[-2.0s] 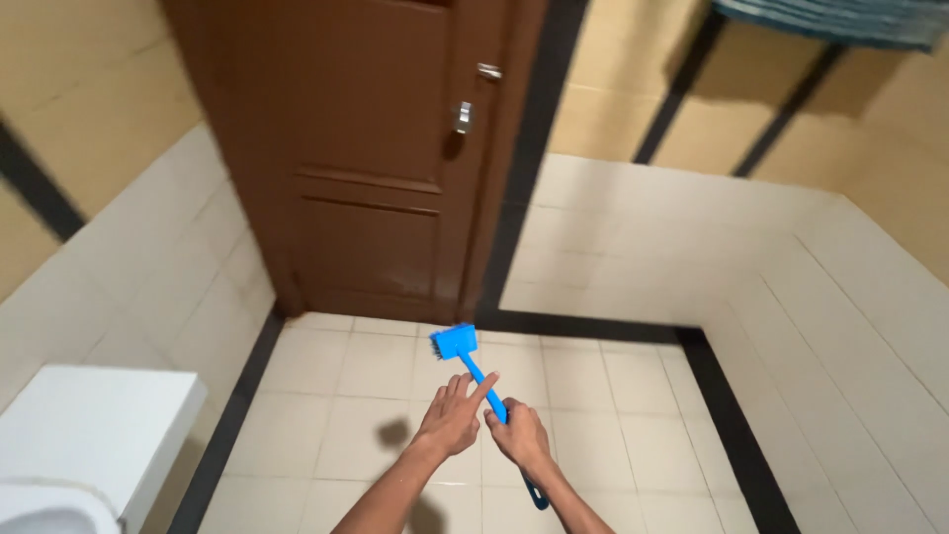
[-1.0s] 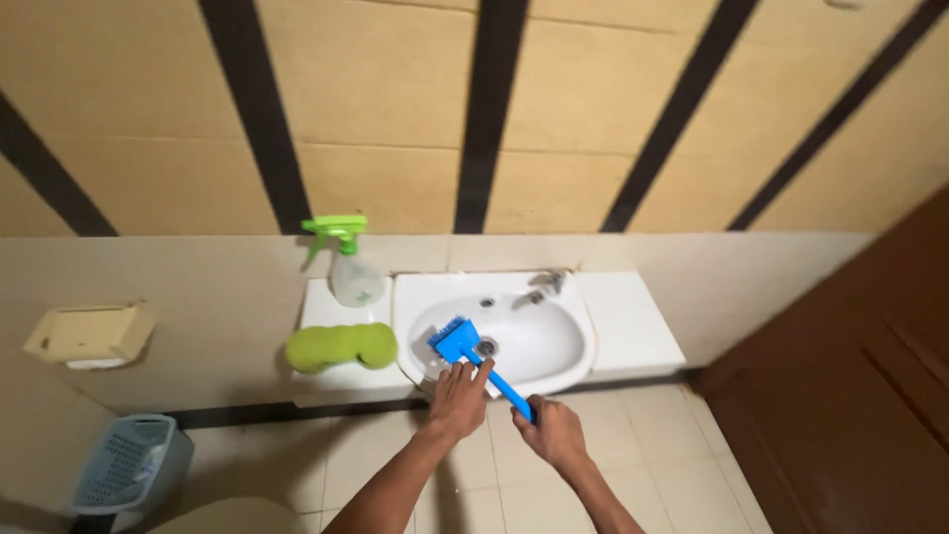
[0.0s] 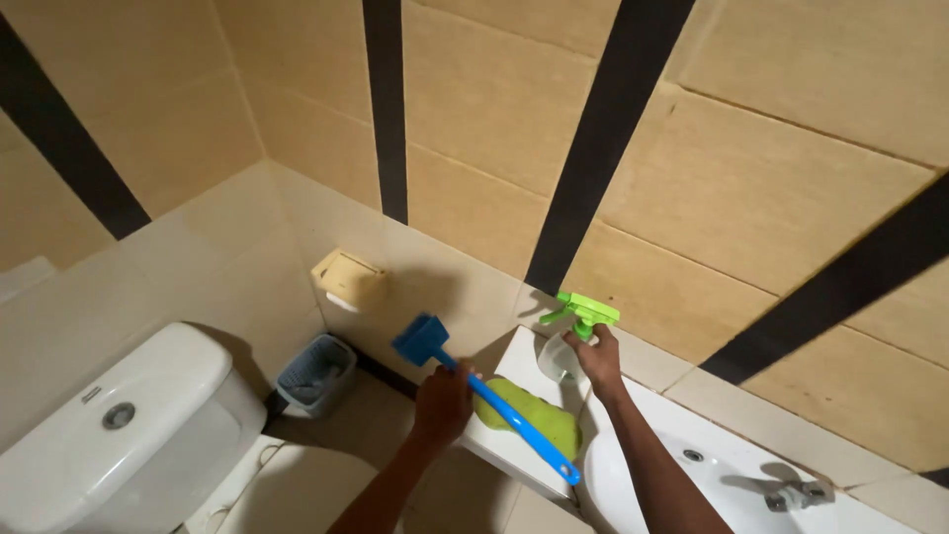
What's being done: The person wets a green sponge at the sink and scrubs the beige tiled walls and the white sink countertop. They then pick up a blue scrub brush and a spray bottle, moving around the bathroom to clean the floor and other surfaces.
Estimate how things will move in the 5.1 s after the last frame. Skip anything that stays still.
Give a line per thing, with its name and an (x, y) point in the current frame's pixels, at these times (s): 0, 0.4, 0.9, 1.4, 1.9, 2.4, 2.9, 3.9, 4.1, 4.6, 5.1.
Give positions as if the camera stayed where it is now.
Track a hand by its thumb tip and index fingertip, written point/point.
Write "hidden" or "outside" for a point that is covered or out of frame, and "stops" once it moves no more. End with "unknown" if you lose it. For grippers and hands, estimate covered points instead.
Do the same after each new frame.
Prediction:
blue scrub brush: (482, 390) (516, 399) (655, 531) outside outside hidden hidden hidden hidden hidden hidden
clear spray bottle with green trigger: (568, 346) (595, 364) outside outside hidden hidden hidden hidden hidden hidden hidden
left hand: (480, 379)/(471, 374) (506, 390)/(511, 380) (650, 517)/(671, 511) outside outside unknown
right hand: (566, 336)/(584, 326) (597, 339)/(608, 350) outside outside unknown

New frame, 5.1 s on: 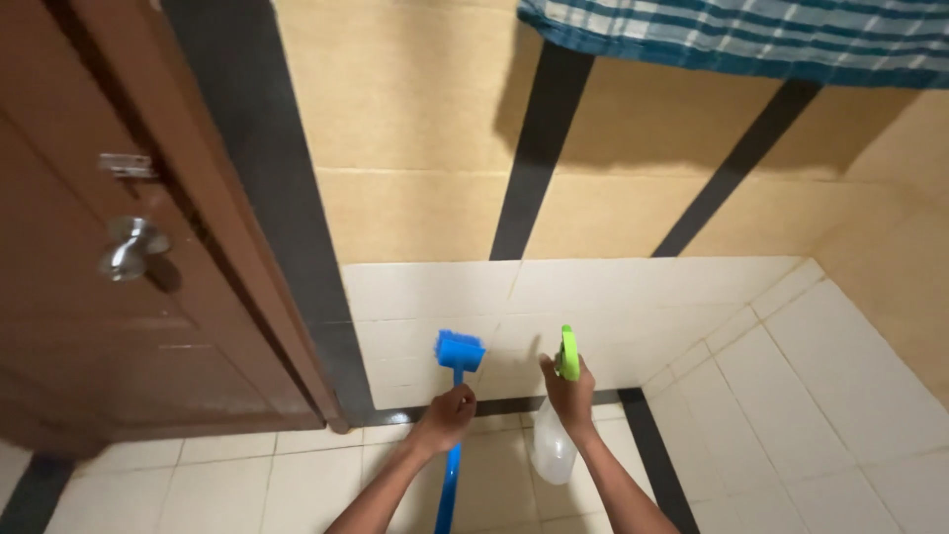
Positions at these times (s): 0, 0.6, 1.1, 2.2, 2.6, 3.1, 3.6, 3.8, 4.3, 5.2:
blue scrub brush: (455, 427) (524, 418) (601, 408) (533, 462) outside outside outside outside hidden hidden
clear spray bottle with green trigger: (556, 421) (623, 413) (715, 406) (626, 402) (494, 448) outside outside outside hidden hidden
left hand: (468, 402)/(469, 405) (543, 393)/(541, 393) (619, 387)/(616, 389) (543, 432)/(539, 434) outside outside outside outside unknown
right hand: (547, 356)/(557, 363) (608, 348)/(617, 357) (704, 345)/(708, 353) (594, 348)/(597, 349) (444, 404)/(444, 392) outside outside unknown

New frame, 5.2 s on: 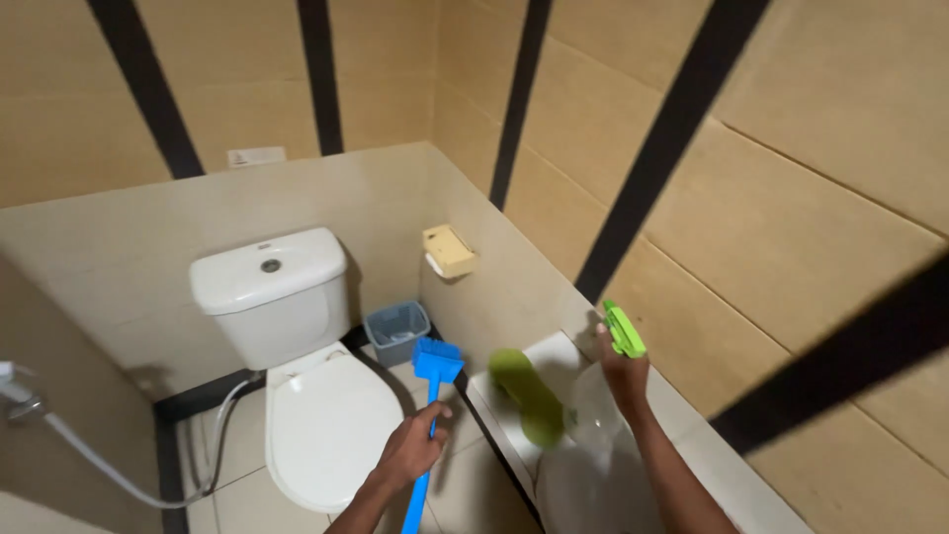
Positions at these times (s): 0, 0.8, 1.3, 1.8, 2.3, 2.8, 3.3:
blue scrub brush: (430, 438) (419, 425) (384, 433) outside outside outside outside
clear spray bottle with green trigger: (601, 392) (577, 353) (586, 352) hidden hidden hidden hidden
white bidet sprayer with hose: (12, 387) (12, 387) (12, 387) (12, 387) (12, 387) (25, 367) (57, 374)
left hand: (439, 432)/(445, 411) (429, 415)/(430, 389) (392, 428)/(396, 394) (159, 523)/(149, 471) outside outside (67, 531)/(10, 521)
right hand: (600, 326)/(603, 321) (571, 322)/(576, 322) (580, 372)/(607, 376) (294, 366)/(301, 351) (38, 383)/(40, 361) (21, 389)/(24, 383) (51, 392)/(57, 386)

